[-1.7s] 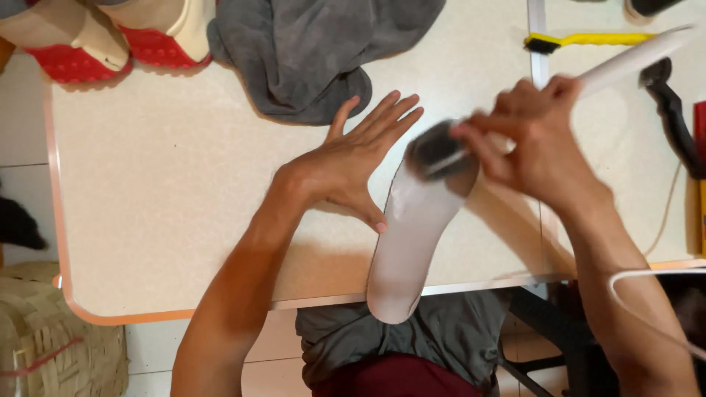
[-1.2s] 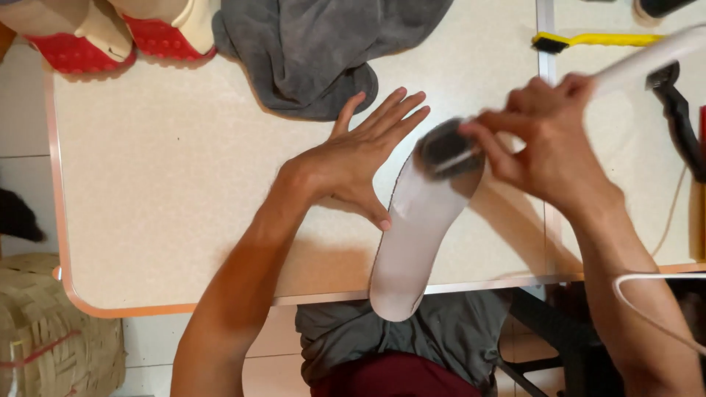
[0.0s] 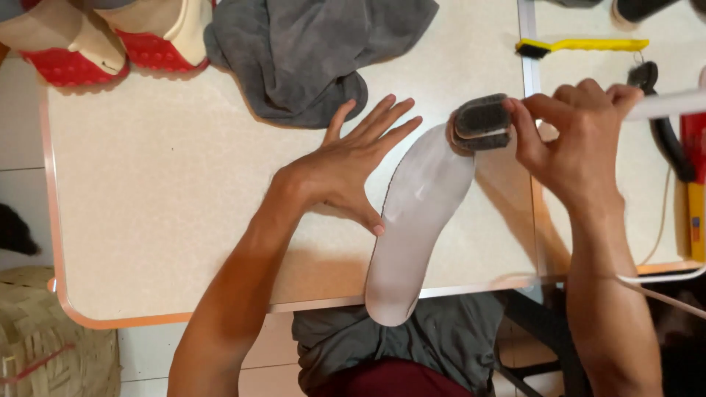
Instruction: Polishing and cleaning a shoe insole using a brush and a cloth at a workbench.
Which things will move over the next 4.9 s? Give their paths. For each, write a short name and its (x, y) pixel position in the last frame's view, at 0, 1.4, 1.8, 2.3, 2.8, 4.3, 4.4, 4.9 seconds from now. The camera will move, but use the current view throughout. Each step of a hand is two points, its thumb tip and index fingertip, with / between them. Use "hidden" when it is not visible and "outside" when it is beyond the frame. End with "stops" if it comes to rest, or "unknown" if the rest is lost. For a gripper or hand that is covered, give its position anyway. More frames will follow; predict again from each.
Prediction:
white long-handled brush with dark head: (585, 111) (505, 128) (567, 117) (586, 132) (588, 135) (526, 137) (533, 111) (533, 111)
right hand: (485, 124)/(493, 130) (441, 170)/(453, 172) (472, 140)/(479, 144) (490, 147)/(496, 150) (494, 138)/(502, 149) (450, 152)/(464, 159) (450, 156)/(460, 159) (448, 165)/(456, 167)

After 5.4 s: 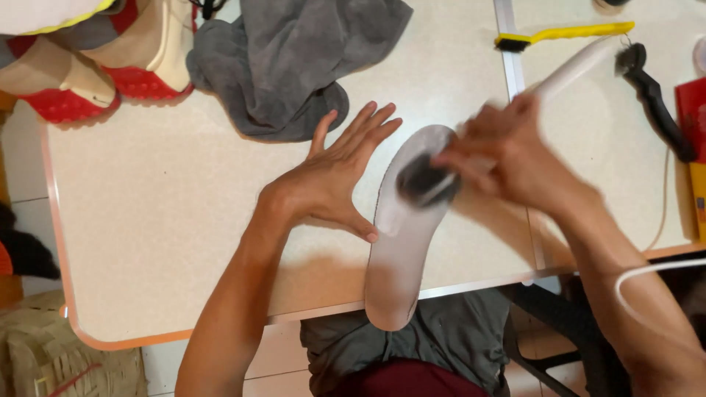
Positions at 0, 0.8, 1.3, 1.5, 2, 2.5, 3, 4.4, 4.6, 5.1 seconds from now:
white long-handled brush with dark head: (512, 114) (501, 148) (503, 148) (521, 158) (533, 152) (520, 153) (510, 142) (552, 51) stops
grey cloth: (290, 60) (290, 60) (290, 60) (290, 60) (290, 60) (290, 60) (290, 60) (295, 40) (304, 55) (347, 83)
left hand: (375, 247)/(401, 123) (375, 247)/(402, 122) (373, 248)/(412, 137) (374, 249)/(413, 136) (371, 247)/(418, 141) (370, 246)/(417, 140) (371, 248)/(416, 139) (319, 87)/(313, 74) (334, 84)/(332, 79) (436, 292)/(395, 205)
right hand: (441, 170)/(450, 169) (440, 192)/(442, 188) (447, 180)/(454, 179) (455, 179)/(466, 179) (470, 176)/(471, 165) (466, 185)/(466, 176) (450, 168)/(460, 170) (556, 19)/outside (430, 105)/(426, 57) (449, 127)/(453, 137)

